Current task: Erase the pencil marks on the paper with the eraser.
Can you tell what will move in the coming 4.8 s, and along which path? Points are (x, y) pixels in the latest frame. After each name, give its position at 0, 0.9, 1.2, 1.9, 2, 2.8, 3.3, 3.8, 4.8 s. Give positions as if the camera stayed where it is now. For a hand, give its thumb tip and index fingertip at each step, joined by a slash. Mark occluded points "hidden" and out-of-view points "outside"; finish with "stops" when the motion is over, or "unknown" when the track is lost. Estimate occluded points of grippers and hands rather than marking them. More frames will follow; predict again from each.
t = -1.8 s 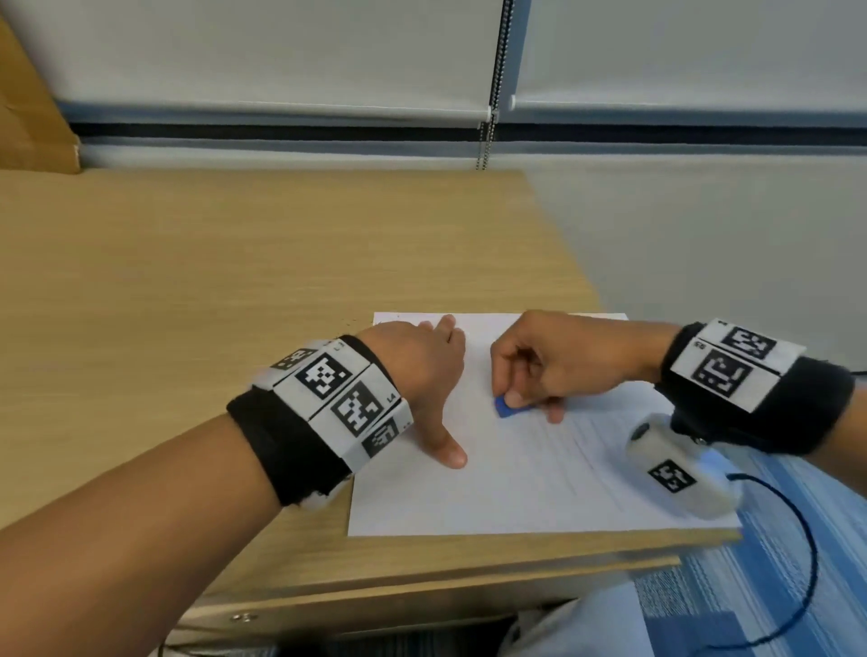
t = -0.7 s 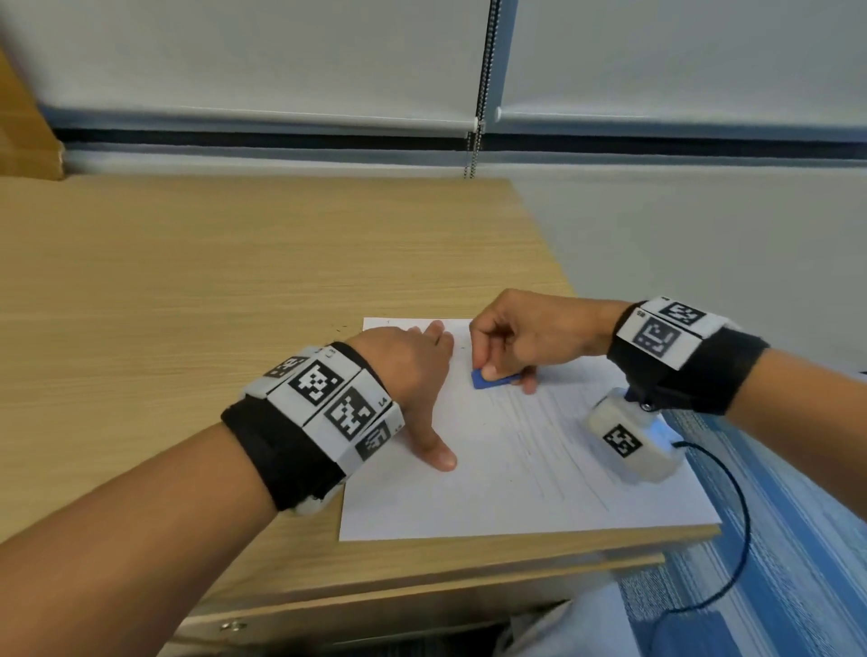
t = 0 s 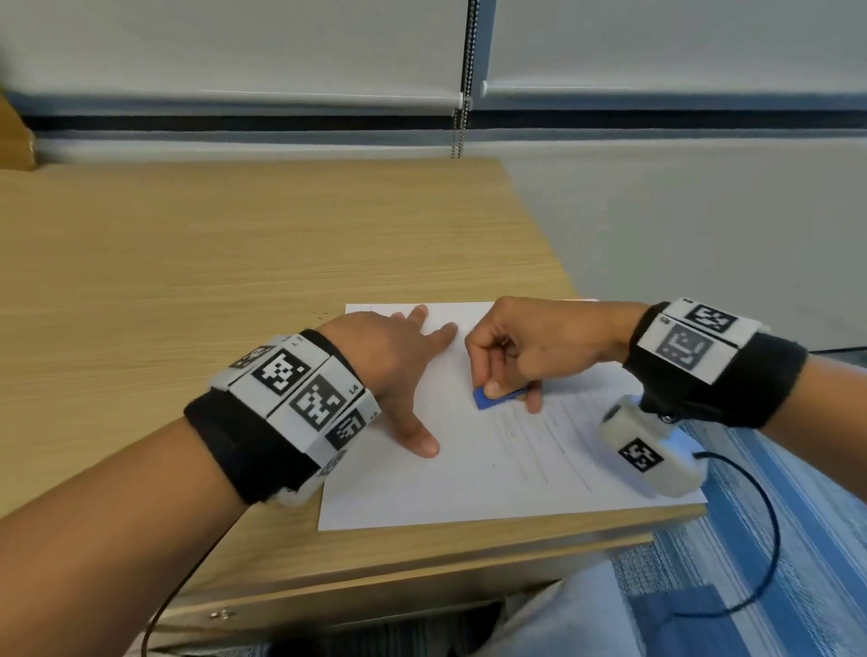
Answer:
blue eraser: (496, 396) (504, 401) (508, 400) (497, 430) (481, 403) (520, 449) (514, 426) (533, 475) (604, 472)
left hand: (423, 457)/(452, 319) (422, 454)/(456, 320) (424, 453)/(456, 320) (422, 451)/(456, 320) (423, 455)/(456, 324) (418, 456)/(454, 321) (422, 453)/(454, 320) (424, 451)/(455, 318) (410, 405)/(425, 337)
right hand: (483, 388)/(482, 388) (492, 392)/(495, 391) (496, 394)/(498, 394) (484, 419)/(487, 418) (470, 395)/(473, 396) (510, 443)/(513, 442) (504, 422)/(509, 422) (522, 467)/(522, 466) (584, 478)/(581, 427)

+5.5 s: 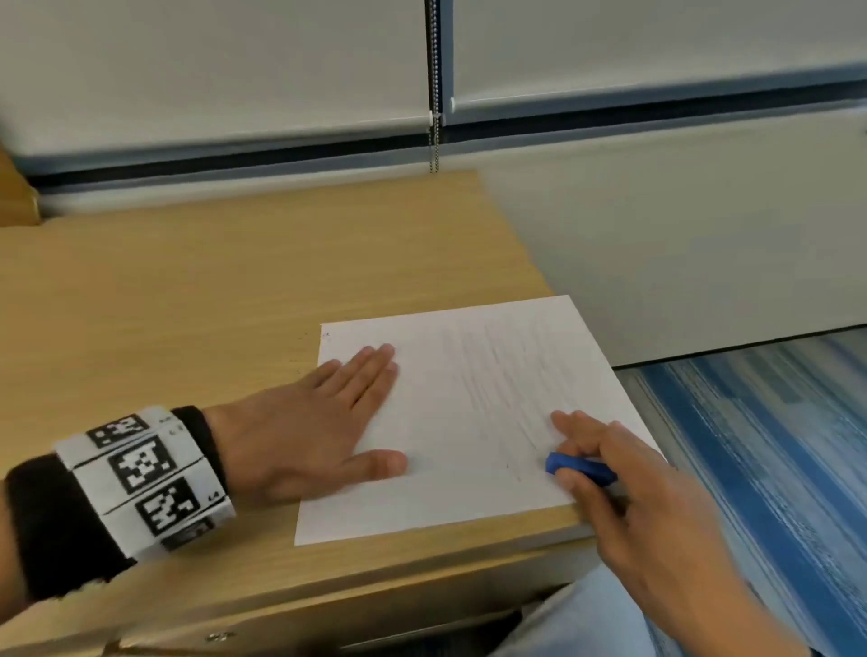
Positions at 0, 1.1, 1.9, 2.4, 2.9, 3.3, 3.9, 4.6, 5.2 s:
blue eraser: (580, 469) (582, 465) (583, 465) (582, 464) (582, 466) (577, 463) (464, 323) (448, 322) (446, 333)
left hand: (411, 474)/(404, 367) (406, 382)/(374, 323) (478, 552)/(490, 424) (425, 465)/(433, 370) (401, 411)/(393, 332) (406, 424)/(416, 317) (404, 427)/(423, 312) stops
right hand: (565, 480)/(548, 449) (562, 468)/(557, 443) (561, 466)/(550, 437) (563, 483)/(547, 431) (555, 483)/(549, 461) (557, 478)/(546, 461) (460, 324)/(461, 312) (444, 323)/(446, 324) (443, 339)/(441, 335)

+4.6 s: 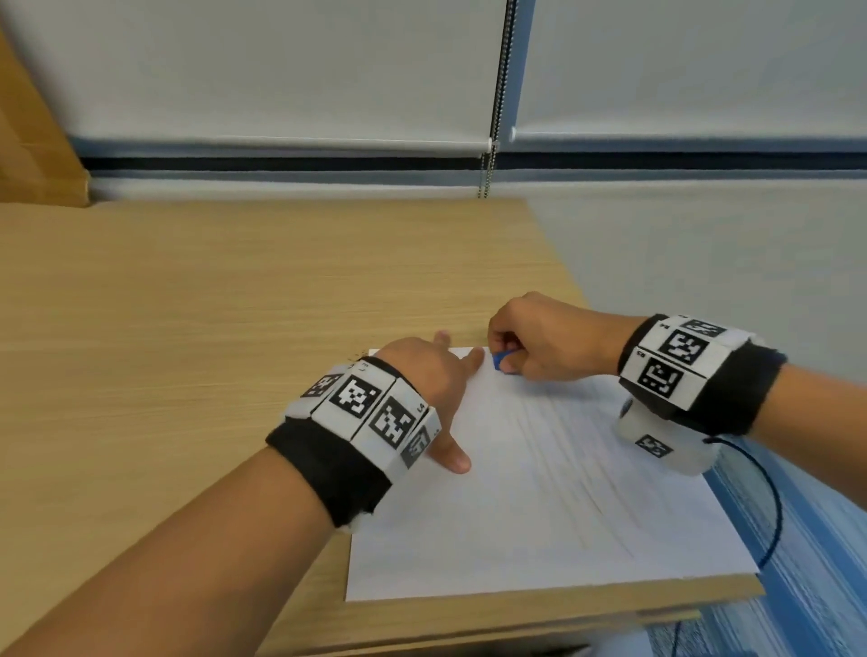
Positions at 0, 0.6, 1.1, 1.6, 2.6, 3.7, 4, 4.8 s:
blue eraser: (505, 360) (504, 373) (506, 358) (518, 403) (528, 389) (535, 410) (523, 404) (549, 433)
right hand: (501, 361)/(503, 362) (501, 378)/(500, 374) (504, 364)/(501, 357) (503, 409)/(501, 403) (513, 397)/(509, 390) (519, 421)/(518, 413) (506, 415)/(505, 407) (529, 446)/(528, 441)

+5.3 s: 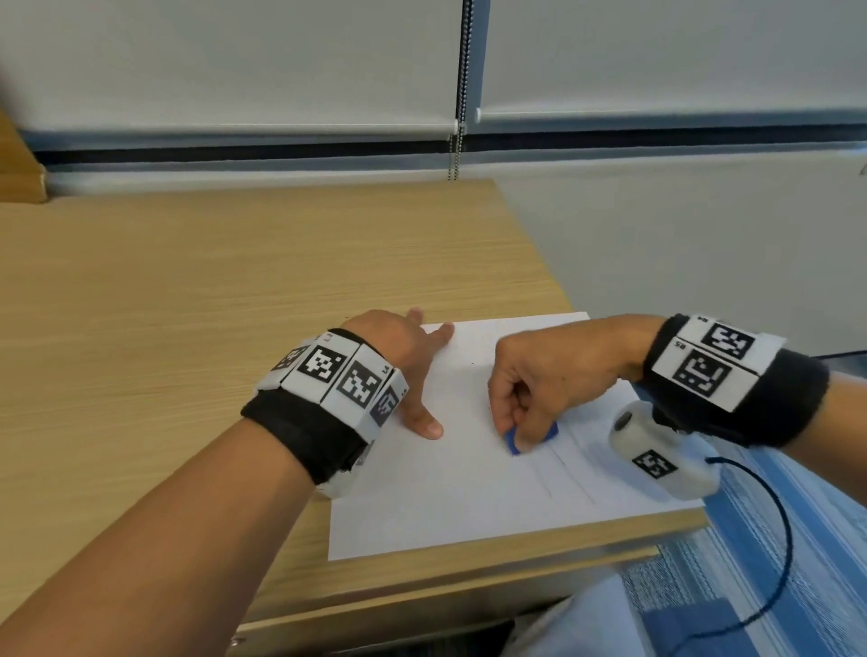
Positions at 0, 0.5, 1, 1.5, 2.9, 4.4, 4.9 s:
blue eraser: (530, 436) (506, 458) (506, 401) (514, 383) (503, 359) (512, 359) (511, 343)
left hand: (425, 439)/(448, 322) (426, 439)/(445, 322) (427, 437)/(446, 322) (427, 440)/(453, 324) (463, 443)/(468, 319) stops
right hand: (512, 447)/(502, 439) (487, 465)/(483, 458) (485, 410)/(482, 401) (508, 390)/(506, 385) (485, 364)/(487, 356) (495, 368)/(496, 358) (492, 355)/(495, 345)

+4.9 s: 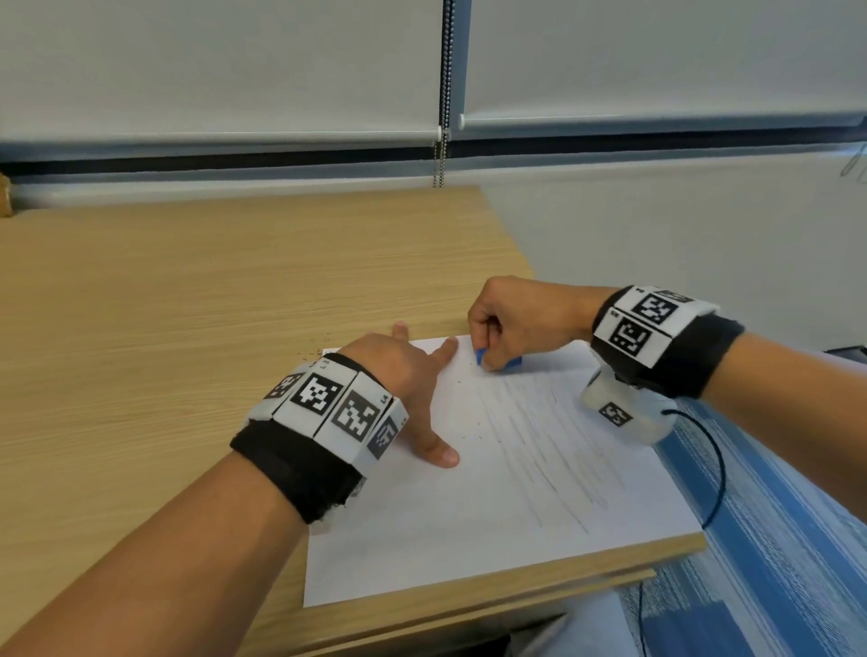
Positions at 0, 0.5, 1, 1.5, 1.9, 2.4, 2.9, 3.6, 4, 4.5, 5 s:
blue eraser: (499, 359) (497, 381) (521, 438) (517, 413) (529, 444) (523, 427) (525, 443) (534, 476) (546, 506) (560, 510) (553, 467)
left hand: (453, 465)/(454, 334) (453, 464)/(454, 333) (450, 465)/(452, 333) (452, 463)/(452, 333) (450, 462)/(451, 331) (448, 462)/(467, 342) (481, 529)/(498, 391) (481, 532)/(496, 390) (477, 530)/(466, 372) (479, 533)/(482, 377) (478, 535)/(480, 377)
right hand: (479, 372)/(482, 361) (482, 391)/(483, 383) (504, 450)/(498, 440) (498, 432)/(496, 422) (514, 458)/(510, 448) (506, 434)/(505, 426) (504, 455)/(500, 445) (510, 491)/(509, 482) (521, 518)/(511, 510) (537, 527)/(532, 516) (539, 472)/(541, 468)

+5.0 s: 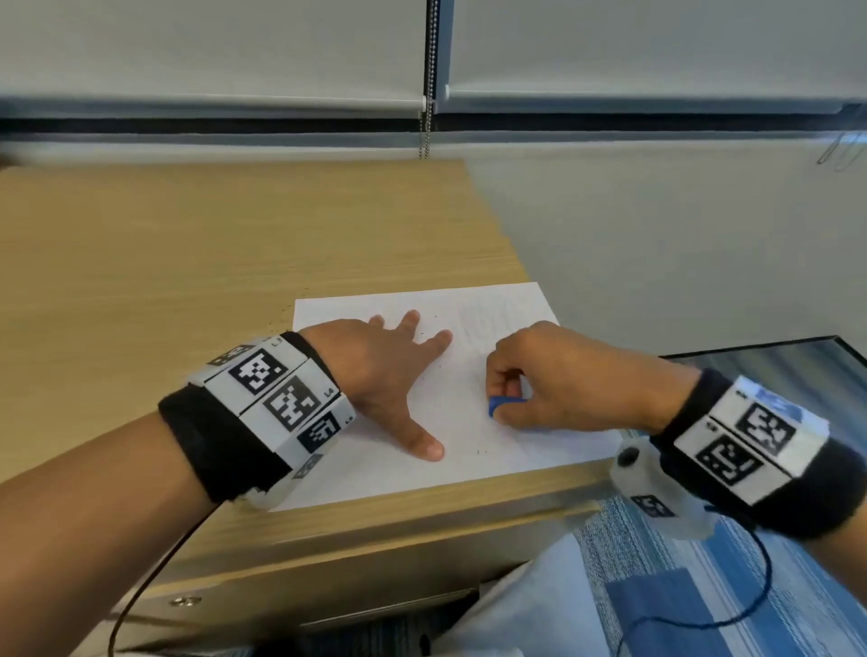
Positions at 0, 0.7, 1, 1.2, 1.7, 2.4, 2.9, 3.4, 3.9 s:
blue eraser: (507, 405) (568, 434) (571, 435) (569, 436) (567, 444) (567, 442) (567, 442) (567, 440) (550, 344)
left hand: (436, 463)/(448, 330) (477, 596)/(538, 473) (426, 460)/(427, 354) (503, 555)/(529, 428) (523, 430)/(523, 343) (505, 395)/(493, 321) (523, 504)/(527, 399) (417, 354)/(397, 285) (433, 371)/(431, 282)
right hand: (494, 409)/(496, 406) (545, 455)/(544, 409) (549, 453)/(545, 410) (544, 451)/(546, 415) (538, 467)/(542, 425) (538, 467)/(545, 424) (539, 465)/(544, 424) (539, 463)/(540, 429) (523, 363)/(516, 357)

